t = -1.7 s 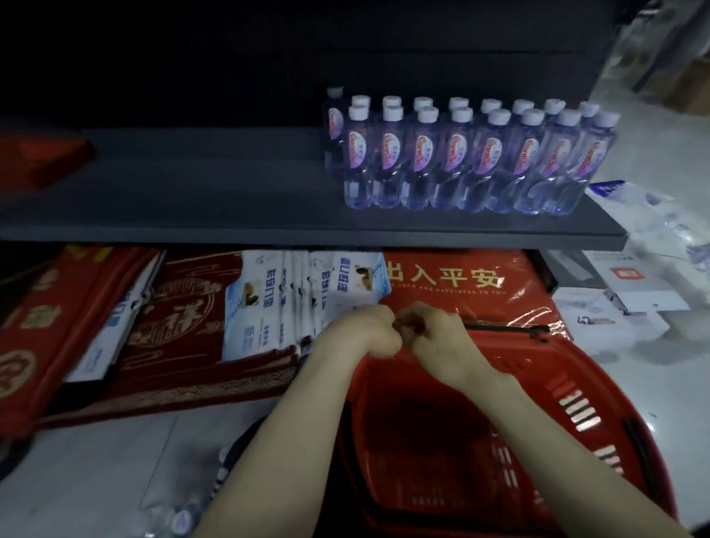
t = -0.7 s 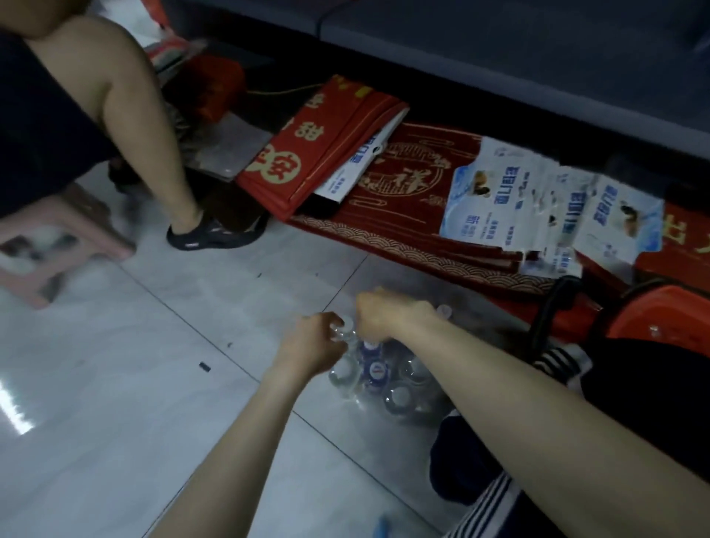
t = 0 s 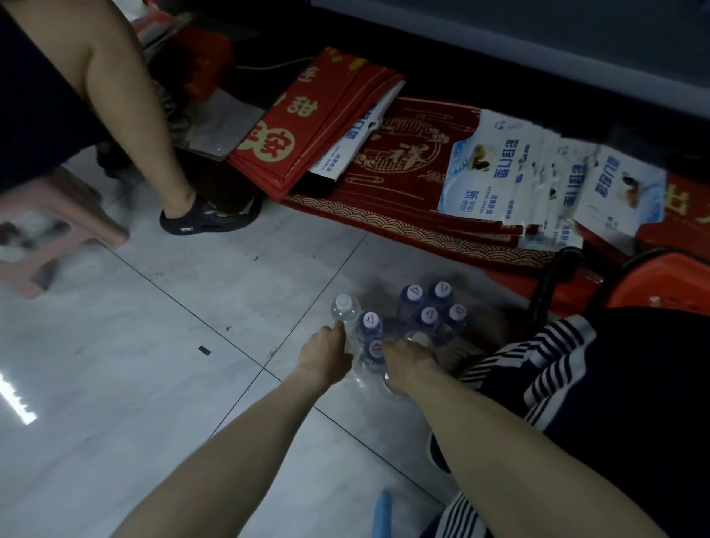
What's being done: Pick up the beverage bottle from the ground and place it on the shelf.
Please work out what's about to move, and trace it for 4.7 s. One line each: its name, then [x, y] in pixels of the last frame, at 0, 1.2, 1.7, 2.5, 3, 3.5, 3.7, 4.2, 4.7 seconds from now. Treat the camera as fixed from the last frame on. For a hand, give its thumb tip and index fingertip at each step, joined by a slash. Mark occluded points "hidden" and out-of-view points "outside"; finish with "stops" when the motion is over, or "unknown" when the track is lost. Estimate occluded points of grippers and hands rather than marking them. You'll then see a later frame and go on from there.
clear bottle with cream label: [336, 364] outside outside hidden hidden hidden hidden hidden hidden
clear bottle with cream label: [398, 377] outside hidden hidden hidden hidden hidden hidden hidden
left hand: [349, 354]/[338, 334] outside unknown
right hand: [394, 374]/[390, 350] outside unknown

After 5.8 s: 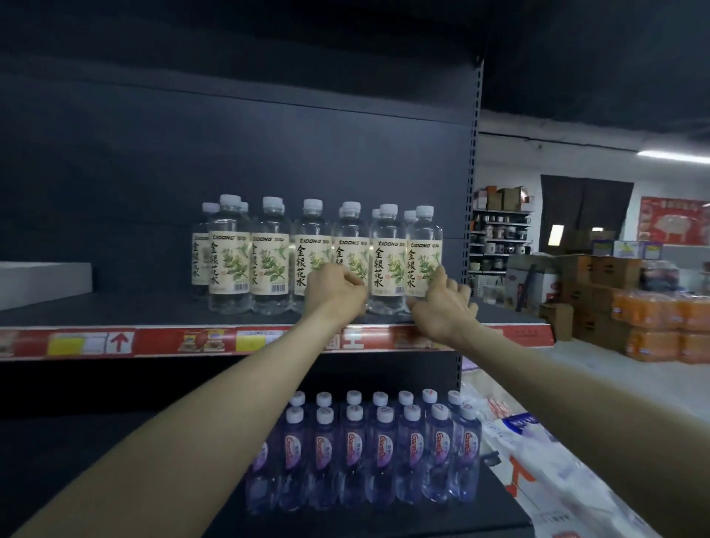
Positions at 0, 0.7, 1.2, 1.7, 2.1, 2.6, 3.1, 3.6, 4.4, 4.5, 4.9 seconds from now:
purple beverage bottle: hidden hidden hidden hidden hidden hidden hidden outside [182, 273] [190, 284] [204, 443]
purple beverage bottle: hidden hidden outside outside outside hidden outside outside [235, 268] [239, 278] [263, 438]
left hand: [365, 292]/[369, 290] outside outside unknown
right hand: [410, 294]/[442, 263] outside outside unknown

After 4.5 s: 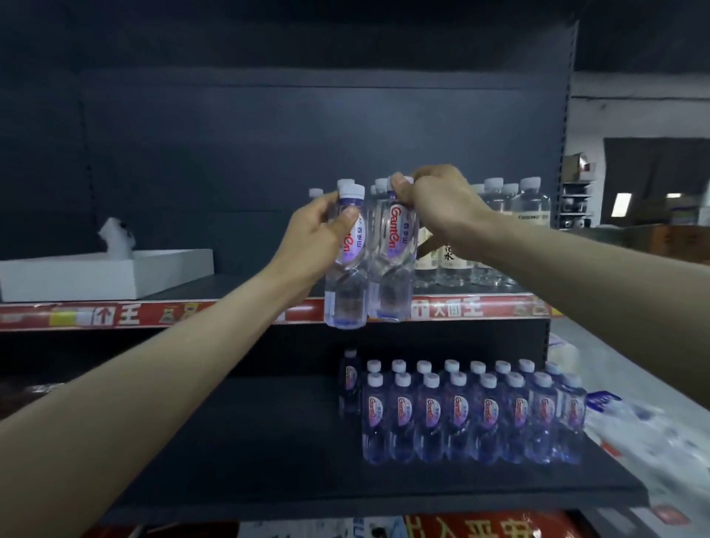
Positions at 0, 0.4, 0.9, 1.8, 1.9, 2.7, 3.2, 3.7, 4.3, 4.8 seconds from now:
purple beverage bottle: [348, 258] [377, 391] [383, 437] [376, 435] stops
purple beverage bottle: [395, 251] [424, 390] [420, 437] [410, 435] [411, 434] [419, 428] stops
left hand: [350, 211]/[355, 200] [380, 345]/[387, 321] [384, 418]/[385, 387] [383, 477]/[378, 451] [387, 476]/[376, 445] [390, 484]/[362, 443] outside outside outside outside
right hand: [397, 177]/[395, 206] [419, 315]/[416, 326] [415, 393]/[414, 396] [403, 476]/[418, 463] [406, 475]/[421, 464] [405, 506]/[423, 470] outside outside outside outside

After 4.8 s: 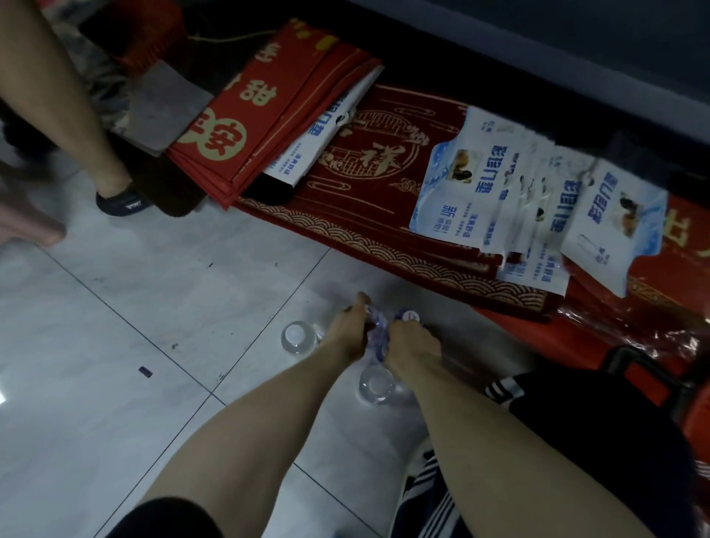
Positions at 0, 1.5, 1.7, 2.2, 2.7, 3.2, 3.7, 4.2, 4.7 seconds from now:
purple beverage bottle: [374, 323] outside outside outside outside outside outside outside outside
purple beverage bottle: [388, 348] outside outside outside outside outside outside outside outside

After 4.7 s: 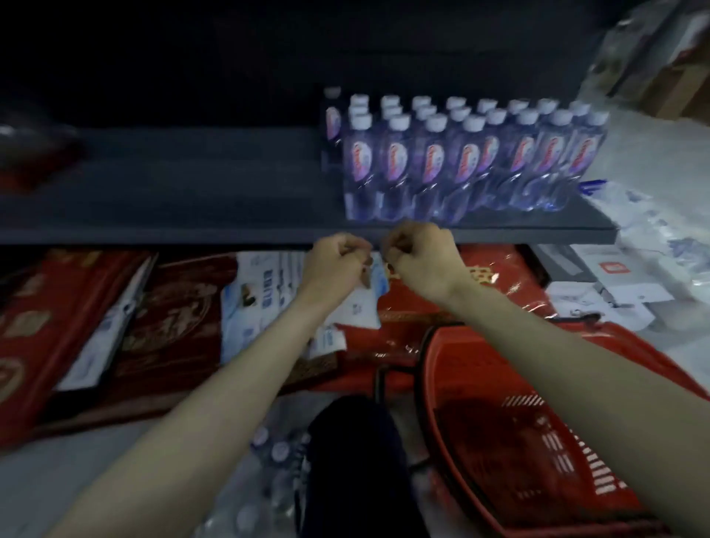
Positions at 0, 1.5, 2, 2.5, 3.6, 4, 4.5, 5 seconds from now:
purple beverage bottle: [261, 443] hidden hidden [193, 440] [487, 180] [524, 166] [540, 156] [535, 159]
purple beverage bottle: [281, 463] hidden hidden [237, 465] [528, 190] [552, 163] [556, 159] [541, 168]

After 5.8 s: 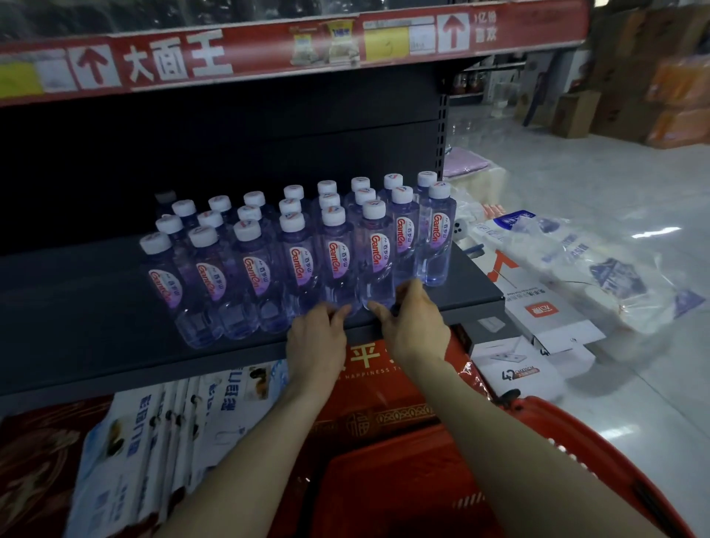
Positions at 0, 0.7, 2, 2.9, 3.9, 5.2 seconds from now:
purple beverage bottle: [376, 255] [357, 262] stops
left hand: [346, 302]/[344, 313] [151, 482]/[153, 493] outside outside outside outside
right hand: [370, 300]/[397, 297] [210, 446]/[192, 449] outside outside outside outside

